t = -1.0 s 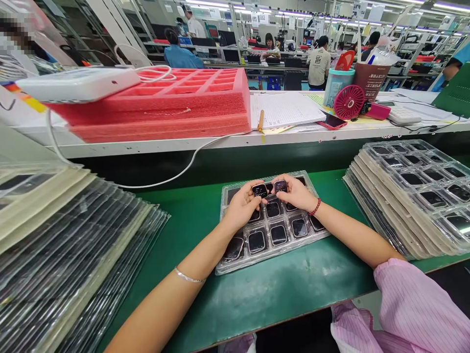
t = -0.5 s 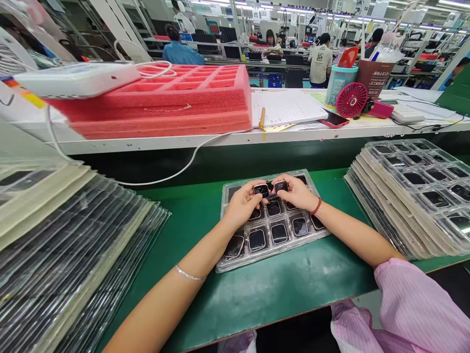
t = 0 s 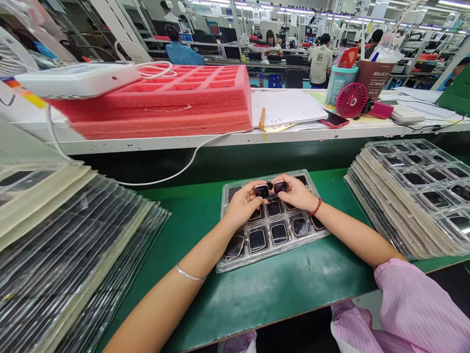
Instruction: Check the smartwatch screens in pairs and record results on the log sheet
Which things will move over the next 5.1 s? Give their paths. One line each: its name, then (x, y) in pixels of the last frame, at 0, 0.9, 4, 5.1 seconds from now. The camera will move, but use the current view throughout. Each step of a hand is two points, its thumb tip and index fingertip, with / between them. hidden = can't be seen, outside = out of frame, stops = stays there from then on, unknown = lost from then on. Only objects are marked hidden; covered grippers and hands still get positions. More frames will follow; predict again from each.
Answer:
square smartwatch body: (280, 186) (279, 189) (293, 164) hidden
right hand: (279, 195)/(272, 185) (278, 193)/(269, 187) (288, 179)/(275, 155) unknown

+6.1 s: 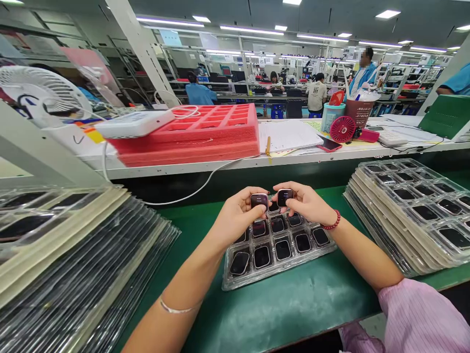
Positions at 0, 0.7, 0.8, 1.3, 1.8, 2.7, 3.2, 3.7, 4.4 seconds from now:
square smartwatch body: (259, 202) (264, 196) (263, 198) (265, 203) (263, 206) (261, 202) (241, 211) stops
square smartwatch body: (285, 197) (285, 190) (287, 191) (285, 199) (283, 202) (281, 200) (259, 207) hidden hidden
left hand: (271, 207)/(268, 194) (265, 198)/(266, 180) (264, 199)/(266, 179) (262, 206)/(267, 185) (263, 203)/(266, 187) (265, 211)/(269, 195) (245, 207)/(244, 208) (273, 204)/(271, 203) (269, 200)/(273, 191)
right hand: (285, 206)/(272, 189) (287, 196)/(277, 176) (289, 196)/(278, 179) (289, 205)/(276, 189) (289, 208)/(273, 189) (283, 209)/(272, 194) (262, 201)/(261, 202) unknown

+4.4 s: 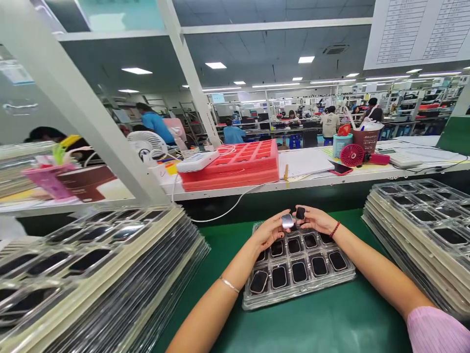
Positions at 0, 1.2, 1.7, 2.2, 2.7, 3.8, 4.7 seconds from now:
square smartwatch body: (287, 221) (286, 226) (285, 223) (283, 224) (281, 227) stops
square smartwatch body: (300, 212) (304, 222) (302, 221) (302, 218) (298, 225) (297, 227) (300, 221)
left hand: (286, 219)/(290, 212) (288, 221)/(290, 219) (290, 226)/(290, 219) (288, 224)/(288, 218) (288, 224)/(288, 221) (287, 226)/(287, 219) (287, 229)/(287, 219)
right hand: (300, 213)/(296, 209) (299, 219)/(295, 219) (298, 225)/(295, 219) (298, 222)/(294, 215) (294, 226)/(289, 222) (297, 230)/(288, 222) (298, 227)/(290, 217)

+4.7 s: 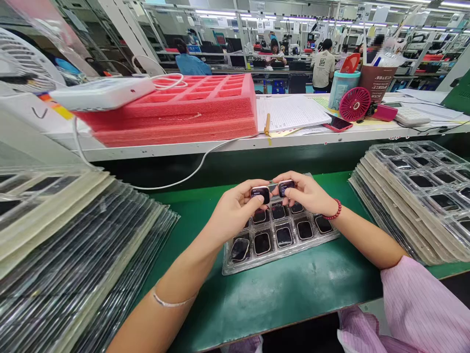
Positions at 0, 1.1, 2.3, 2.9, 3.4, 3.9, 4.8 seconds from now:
left hand: (270, 199)/(270, 186) (268, 197)/(273, 191) (268, 200)/(267, 184) (269, 204)/(268, 181) (260, 215)/(266, 183) (258, 219)/(266, 185) (267, 204)/(269, 182)
right hand: (284, 196)/(274, 184) (281, 194)/(274, 190) (286, 201)/(272, 182) (286, 203)/(273, 179) (292, 206)/(271, 179) (289, 211)/(268, 184) (283, 201)/(271, 185)

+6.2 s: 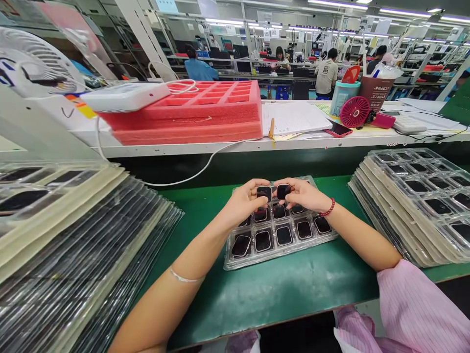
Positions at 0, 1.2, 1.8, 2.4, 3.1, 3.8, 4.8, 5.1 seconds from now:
left hand: (271, 198)/(269, 185) (268, 199)/(266, 195) (266, 194)/(271, 185) (269, 195)/(272, 193) stops
right hand: (284, 199)/(274, 186) (279, 197)/(275, 191) (288, 195)/(276, 181) (285, 189)/(277, 187) (284, 201)/(275, 191) (284, 201)/(274, 193) (287, 204)/(273, 191) (285, 196)/(274, 192)

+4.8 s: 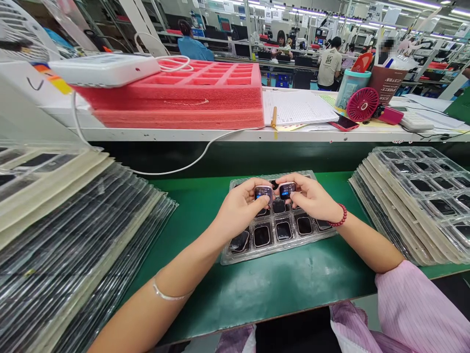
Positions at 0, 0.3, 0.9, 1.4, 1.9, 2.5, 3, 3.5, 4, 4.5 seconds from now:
left hand: (274, 198)/(272, 187) (272, 189)/(275, 186) (273, 200)/(274, 182) (274, 196)/(276, 190) (273, 197)/(276, 191) (275, 197)/(273, 186) (273, 200)/(272, 183) (274, 203)/(272, 179) (271, 203)/(270, 177) (273, 201)/(272, 184)

